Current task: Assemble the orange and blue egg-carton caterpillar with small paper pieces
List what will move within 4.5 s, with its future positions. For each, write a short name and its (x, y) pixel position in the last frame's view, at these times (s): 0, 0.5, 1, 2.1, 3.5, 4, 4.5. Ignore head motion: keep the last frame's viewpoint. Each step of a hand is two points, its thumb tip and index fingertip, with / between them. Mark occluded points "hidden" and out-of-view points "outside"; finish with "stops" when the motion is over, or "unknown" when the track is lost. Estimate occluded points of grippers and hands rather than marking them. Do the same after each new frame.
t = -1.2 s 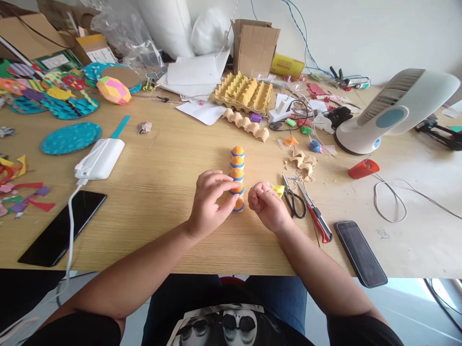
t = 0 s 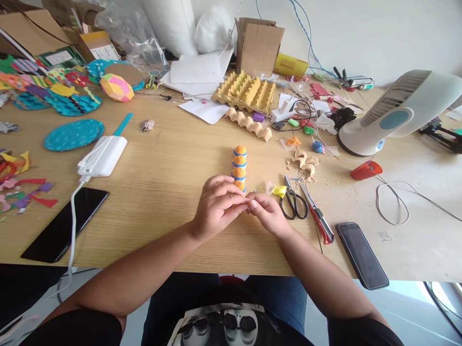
left hand: (247, 203)/(248, 202) (250, 206)/(249, 200) (239, 191)/(242, 192) (242, 198)/(243, 200) (245, 201)/(241, 204) (249, 208)/(246, 198) (244, 202)/(245, 202)
right hand: (250, 200)/(246, 212) (248, 199)/(249, 209) (261, 186)/(250, 197) (254, 192)/(249, 207) (250, 199)/(248, 207) stops

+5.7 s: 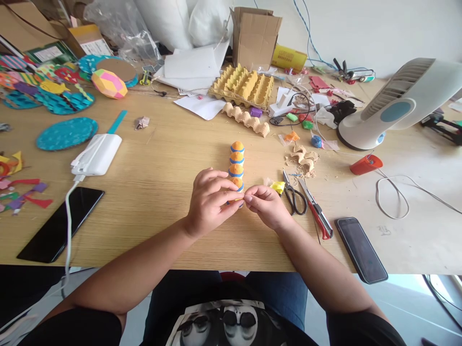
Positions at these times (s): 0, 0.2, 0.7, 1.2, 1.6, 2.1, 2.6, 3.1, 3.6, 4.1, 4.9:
left hand: (240, 197)/(241, 198) (240, 198)/(241, 200) (241, 198)/(241, 198) (240, 197)/(246, 194) (239, 195)/(240, 197) (240, 195)/(242, 197) (236, 191)/(235, 194) (235, 191)/(227, 202) (242, 198)/(234, 206) (242, 197)/(243, 197) (242, 197)/(240, 201)
right hand: (244, 196)/(245, 200) (245, 196)/(246, 200) (254, 192)/(252, 194) (245, 196)/(245, 199) (246, 195)/(245, 198) (249, 189)/(247, 199) (254, 184)/(247, 196) (251, 187)/(245, 198) (240, 203)/(239, 200) (245, 196)/(243, 199) (246, 196)/(243, 199)

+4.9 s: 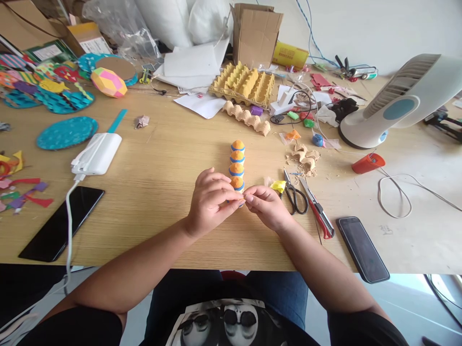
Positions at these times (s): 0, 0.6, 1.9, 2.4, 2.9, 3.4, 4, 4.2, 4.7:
left hand: (243, 196)/(240, 200) (243, 197)/(245, 193) (240, 193)/(243, 195) (241, 194)/(244, 193) (241, 195)/(242, 196) (241, 195)/(242, 194) (246, 199)/(244, 190) (241, 195)/(243, 191) (240, 194)/(241, 194)

